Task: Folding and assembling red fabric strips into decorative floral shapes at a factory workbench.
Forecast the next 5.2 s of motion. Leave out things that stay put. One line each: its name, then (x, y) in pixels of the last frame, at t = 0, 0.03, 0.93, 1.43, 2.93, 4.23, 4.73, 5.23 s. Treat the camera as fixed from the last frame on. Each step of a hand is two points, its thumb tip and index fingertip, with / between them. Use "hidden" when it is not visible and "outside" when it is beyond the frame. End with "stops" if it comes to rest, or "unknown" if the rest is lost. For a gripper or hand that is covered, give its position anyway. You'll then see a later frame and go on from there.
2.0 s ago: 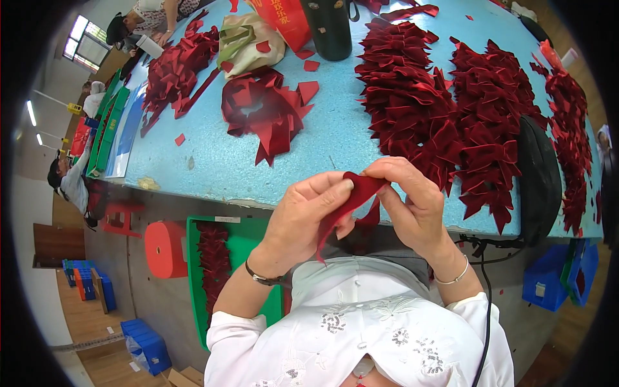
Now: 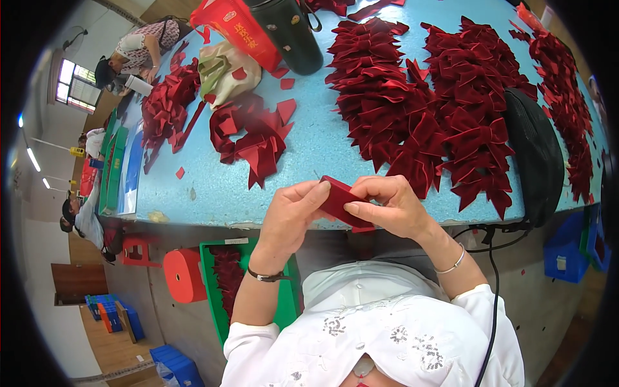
red velvet ribbon strip: (340, 201) (340, 202) (339, 225) (347, 226) (336, 240) (360, 215) (332, 211) (323, 250)
left hand: (322, 182)/(340, 189) (322, 183)/(338, 190) (322, 209)/(330, 218) (332, 226)/(336, 225) (323, 228)/(331, 220) (330, 208)/(336, 207) (314, 196)/(325, 195) (321, 247)/(328, 229)
right hand: (351, 205)/(349, 206) (351, 206)/(349, 207) (349, 227)/(349, 232) (359, 223)/(364, 230) (344, 232)/(336, 219) (359, 229)/(342, 215) (346, 248)/(334, 235) (334, 251)/(336, 225)

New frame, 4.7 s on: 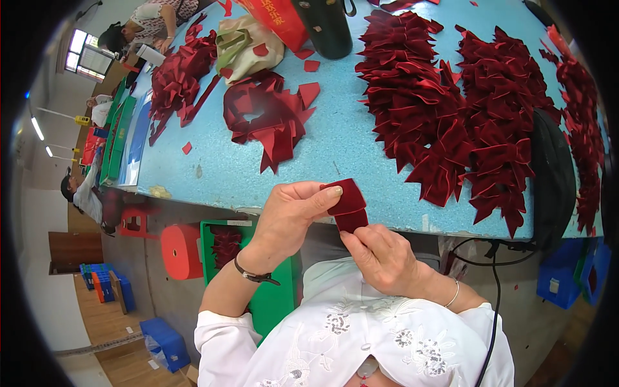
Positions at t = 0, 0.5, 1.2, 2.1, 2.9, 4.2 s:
red velvet ribbon strip: (350, 209) (339, 250) (326, 277) (344, 255) (353, 255) (348, 293)
left hand: (334, 192)/(345, 191) (337, 247)/(346, 228) (318, 266)/(322, 257) (340, 250)/(346, 244) (343, 248)/(351, 240) (343, 295)/(349, 287)
right hand: (359, 248)/(350, 234) (351, 253)/(357, 227) (350, 288)/(354, 278) (357, 253)/(358, 247) (352, 245)/(358, 249) (358, 263)/(348, 258)

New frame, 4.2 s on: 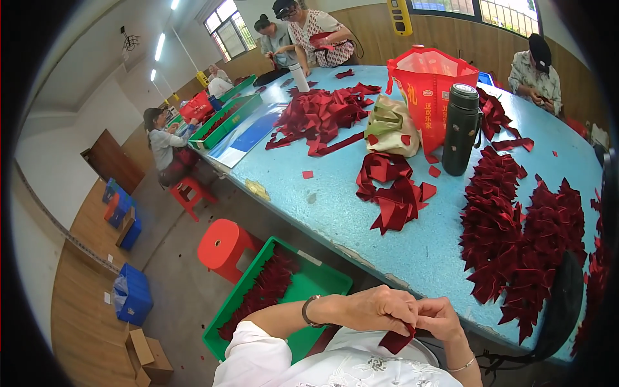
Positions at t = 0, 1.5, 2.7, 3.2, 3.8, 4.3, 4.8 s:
red velvet ribbon strip: (399, 337) (411, 304) (427, 283) (423, 294) (424, 295) (423, 296) (417, 299)
left hand: (403, 332)/(411, 326) (400, 302)/(406, 296) (420, 286)/(422, 282) (415, 276)/(424, 280) (418, 292)/(424, 284) (415, 287)/(416, 288) (412, 285)/(413, 290)
right hand: (412, 320)/(407, 314) (419, 306)/(419, 303) (425, 290)/(424, 289) (429, 289)/(431, 287) (428, 294)/(428, 293) (422, 297)/(423, 296) (420, 298)/(419, 299)

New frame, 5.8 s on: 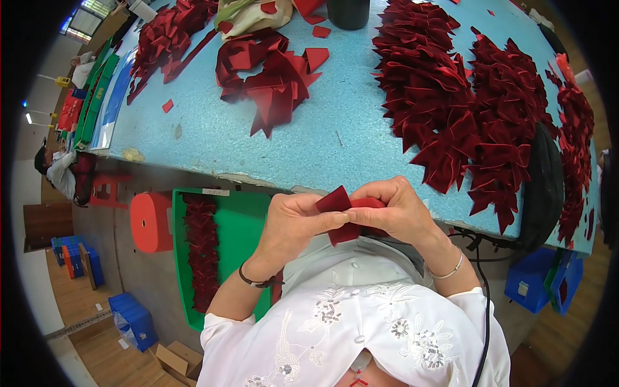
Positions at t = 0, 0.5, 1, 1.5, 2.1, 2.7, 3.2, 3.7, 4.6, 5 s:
red velvet ribbon strip: (348, 211) (330, 208) (307, 179) (298, 158) (295, 156) (299, 151) (312, 157) (319, 156) (301, 160) (303, 152)
left hand: (341, 217)/(344, 208) (315, 208)/(318, 195) (269, 178)/(271, 168) (240, 170)/(243, 156) (229, 169)/(247, 152) (229, 164)/(251, 150) (238, 162)/(252, 152) (239, 161)/(254, 153) (260, 168)/(265, 159) (257, 159)/(262, 154)
right hand: (347, 214)/(348, 212) (341, 207)/(342, 202) (344, 175)/(343, 170) (367, 159)/(359, 150) (375, 158)/(360, 142) (380, 158)/(364, 141) (388, 162)/(382, 152) (411, 167)/(403, 151) (311, 160)/(299, 144) (319, 156)/(306, 147)

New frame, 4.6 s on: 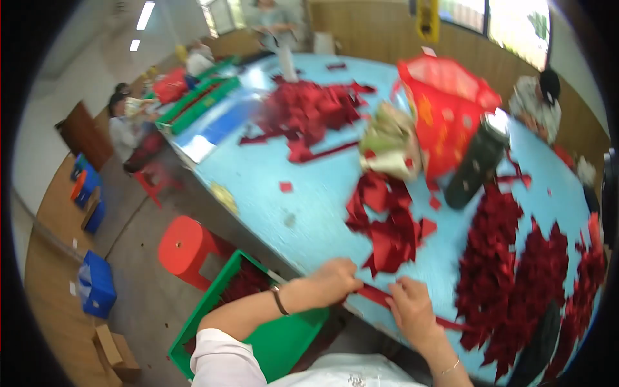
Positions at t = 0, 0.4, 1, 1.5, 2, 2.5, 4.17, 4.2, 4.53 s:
red velvet ribbon strip: (385, 299) (385, 292) (381, 297) (393, 308) (395, 307) (397, 308) stops
left hand: (347, 289)/(354, 285) (345, 280)/(352, 279) (339, 285)/(346, 282) (338, 281)/(353, 280) (337, 279)/(351, 278) (337, 279)/(350, 279) (345, 285)/(365, 283) stops
right hand: (392, 302)/(392, 289) (394, 299)/(389, 290) (395, 313)/(394, 299) (409, 329)/(408, 312) (425, 333)/(426, 318) (432, 331)/(431, 319) (436, 340)/(437, 321) (437, 340)/(438, 321) (443, 339)/(442, 323)

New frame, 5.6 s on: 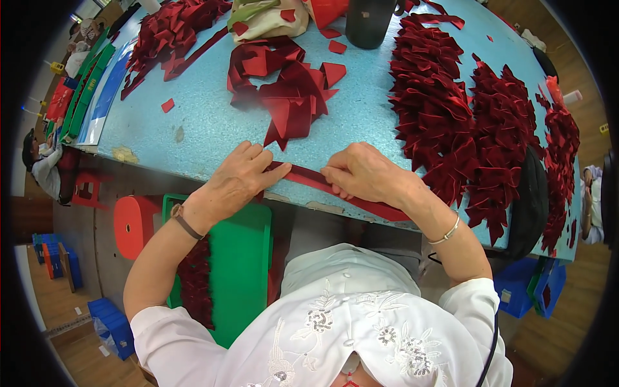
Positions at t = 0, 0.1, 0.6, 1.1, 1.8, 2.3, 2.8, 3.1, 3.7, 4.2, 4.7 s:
red velvet ribbon strip: (331, 187) (331, 186) (337, 192) (336, 185) (345, 189) (339, 188) (329, 188) (334, 189) (342, 195) (332, 197) (326, 201)
left hand: (263, 179)/(284, 166) (262, 177)/(284, 166) (259, 177)/(285, 166) (261, 176)/(283, 166) (262, 177)/(285, 165) (263, 178)/(286, 166) (261, 178)/(284, 166) (255, 175)/(285, 164) (251, 174)/(281, 169) (232, 182)/(259, 167) (267, 202)/(273, 176)
right hand: (328, 173)/(334, 182) (342, 178)/(349, 181) (388, 204)/(394, 197) (410, 210)/(406, 201) (428, 209)/(430, 198) (292, 154)/(302, 170) (337, 198)/(352, 198) (370, 206)/(385, 209) (366, 169)/(376, 172) (281, 164)/(281, 171) (311, 201)/(311, 204)

